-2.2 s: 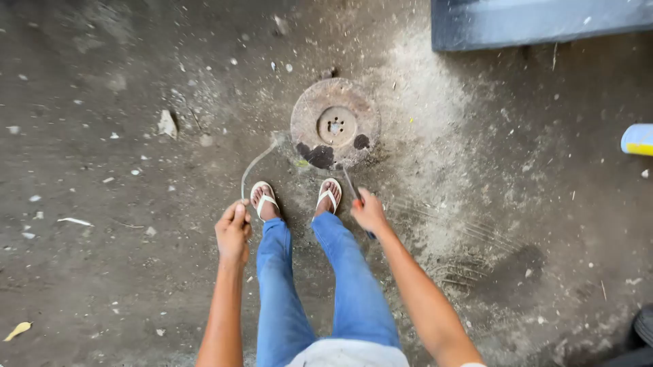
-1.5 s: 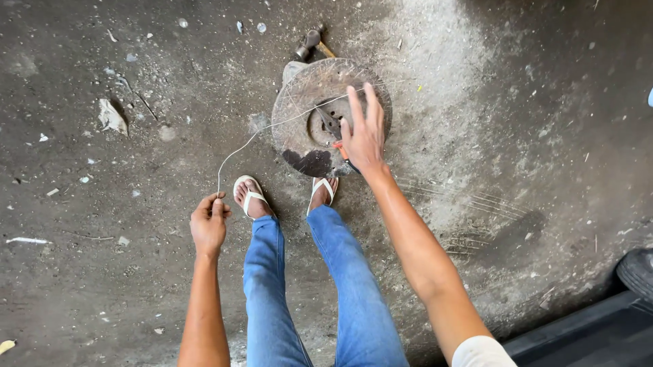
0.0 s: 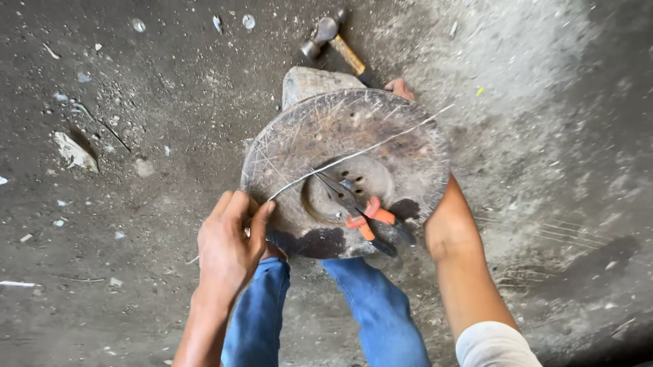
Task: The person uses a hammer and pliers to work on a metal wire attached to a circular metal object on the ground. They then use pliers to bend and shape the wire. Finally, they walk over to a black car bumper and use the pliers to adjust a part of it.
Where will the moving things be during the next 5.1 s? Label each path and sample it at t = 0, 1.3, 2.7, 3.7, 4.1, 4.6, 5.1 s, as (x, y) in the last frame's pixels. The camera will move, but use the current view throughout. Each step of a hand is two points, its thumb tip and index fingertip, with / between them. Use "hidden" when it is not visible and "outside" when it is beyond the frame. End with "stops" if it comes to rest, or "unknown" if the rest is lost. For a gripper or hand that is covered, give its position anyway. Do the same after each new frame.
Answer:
thin metal wire: (311, 174) (300, 207) (216, 234) (217, 220) (214, 216) (215, 218) (210, 215)
ball-peen hammer: (349, 56) (501, 332) (456, 279) (439, 231) (533, 309) (531, 292) (505, 268)
left hand: (270, 206)/(254, 217) (258, 251)/(259, 239) (198, 256)/(199, 245) (219, 224)/(210, 228) (212, 221)/(202, 225) (216, 226)/(205, 229) (214, 220)/(205, 223)
right hand: (388, 87)/(389, 87) (437, 353)/(448, 299) (413, 259)/(424, 255) (438, 225)/(439, 207) (472, 273)/(482, 242) (472, 259)/(485, 235) (454, 246)/(463, 230)

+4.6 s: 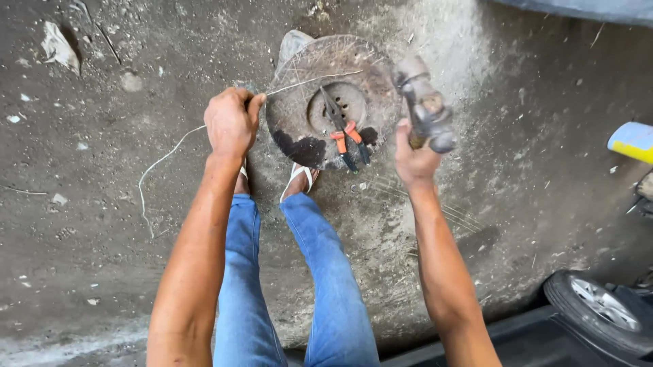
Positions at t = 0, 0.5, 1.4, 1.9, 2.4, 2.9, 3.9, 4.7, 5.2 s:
thin metal wire: (263, 97) (262, 93) (263, 93) (266, 91) (267, 91) (264, 90) (269, 97) (277, 92) (278, 95)
ball-peen hammer: (421, 120) (415, 114) (397, 108) (391, 105) (387, 103) (385, 103) (376, 112) (378, 107) (373, 112)
left hand: (264, 101)/(253, 104) (266, 95)/(255, 99) (265, 85)/(253, 92) (270, 93)/(259, 99) (271, 96)/(261, 99) (270, 98)/(258, 103) (268, 92)/(256, 101) (279, 96)/(262, 99) (277, 94)/(259, 98)
right hand: (402, 122)/(408, 114) (395, 117)/(399, 114) (389, 118)/(396, 117) (389, 123)/(394, 122) (383, 116)/(388, 117) (384, 129)/(389, 125) (373, 118)/(381, 114) (358, 122)/(372, 130) (364, 120)/(369, 122)

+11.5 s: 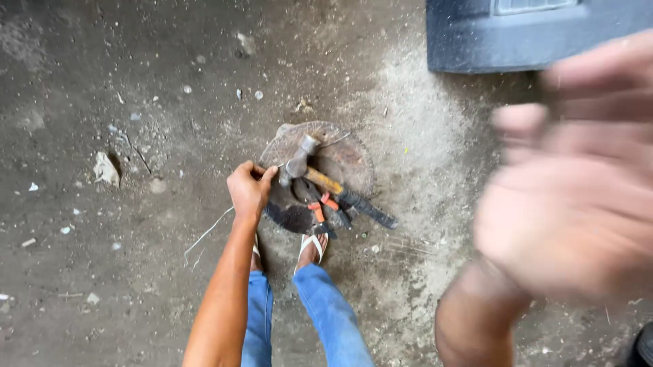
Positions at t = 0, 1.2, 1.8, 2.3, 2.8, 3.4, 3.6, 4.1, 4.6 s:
thin metal wire: (276, 168) (277, 163) (281, 162) (280, 165) (282, 166) (283, 162) (285, 172) (285, 160) (288, 162)
ball-peen hammer: (329, 183) (354, 176) (356, 174) (348, 180) (348, 184) (341, 187) (359, 194) (351, 181) (347, 178)
left hand: (273, 169)/(260, 176) (279, 166)/(266, 169) (281, 166)/(268, 170) (284, 171)/(270, 174) (282, 168)/(269, 172) (281, 163)/(268, 166) (282, 166)/(269, 170) (287, 164)/(274, 168) (288, 160)/(276, 164)
right hand: (506, 42)/(507, 13) (349, 194)/(355, 196) (351, 194)/(359, 196) (345, 197)/(352, 197) (343, 201)/(351, 207) (338, 199)/(344, 203) (350, 212)/(359, 216) (345, 199)/(352, 201) (344, 197)/(350, 203)

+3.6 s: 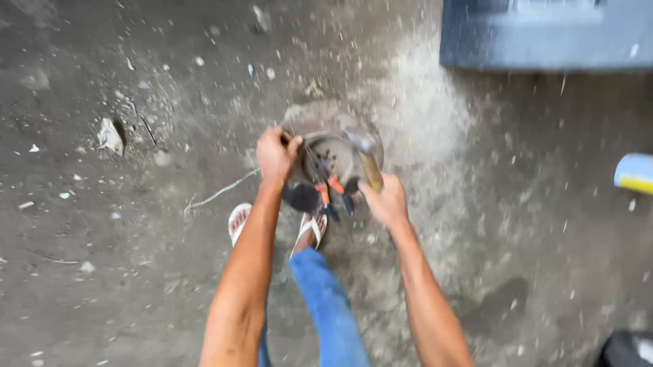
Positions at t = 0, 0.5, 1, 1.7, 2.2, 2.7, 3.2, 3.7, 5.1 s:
ball-peen hammer: (370, 168) (362, 156) (359, 152) (355, 157) (350, 158) (375, 168) (384, 156) (366, 157) (417, 156)
left hand: (298, 133)/(285, 136) (303, 132)/(290, 134) (305, 127)/(293, 130) (300, 128)/(288, 128) (287, 143)/(285, 141) (290, 142)/(286, 140) (288, 144)/(285, 141) (286, 135)/(284, 132) (284, 147)/(285, 143)
right hand: (361, 184)/(369, 189) (356, 172)/(362, 175) (356, 170)/(360, 176) (349, 166)/(358, 166) (345, 171)/(349, 175) (361, 176)/(364, 179) (363, 177)/(369, 189) (356, 172)/(364, 173) (377, 176)/(379, 182)

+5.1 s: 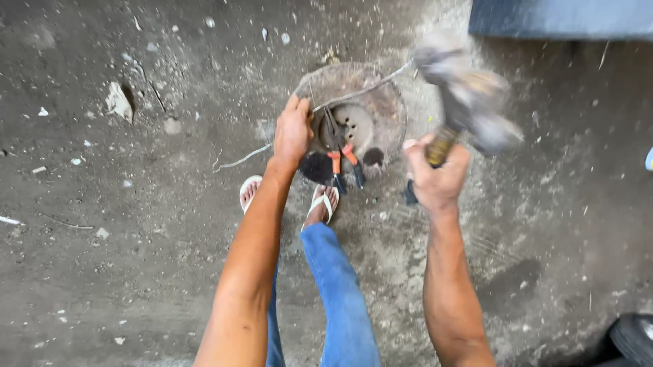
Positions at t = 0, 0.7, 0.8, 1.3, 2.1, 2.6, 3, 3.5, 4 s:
thin metal wire: (313, 110) (291, 131) (287, 138) (283, 129) (291, 122) (290, 122) (294, 121) stops
ball-peen hammer: (449, 131) (372, 138) (373, 138) (373, 140) (412, 132) (379, 136) (443, 154) (423, 131) (395, 126)
left hand: (304, 123)/(305, 118) (290, 126)/(280, 130) (282, 135)/(279, 141) (282, 135)/(271, 137) (280, 132)/(284, 127) (281, 128)/(283, 125) (284, 128)/(285, 125) (286, 129)/(288, 126) (292, 133)/(294, 128)
right hand: (405, 151)/(407, 158) (364, 152)/(370, 154) (364, 154)/(370, 160) (362, 154)/(367, 164) (392, 151)/(398, 160) (370, 155)/(375, 163) (398, 151)/(400, 161) (398, 150)/(405, 163) (386, 155)/(389, 158)

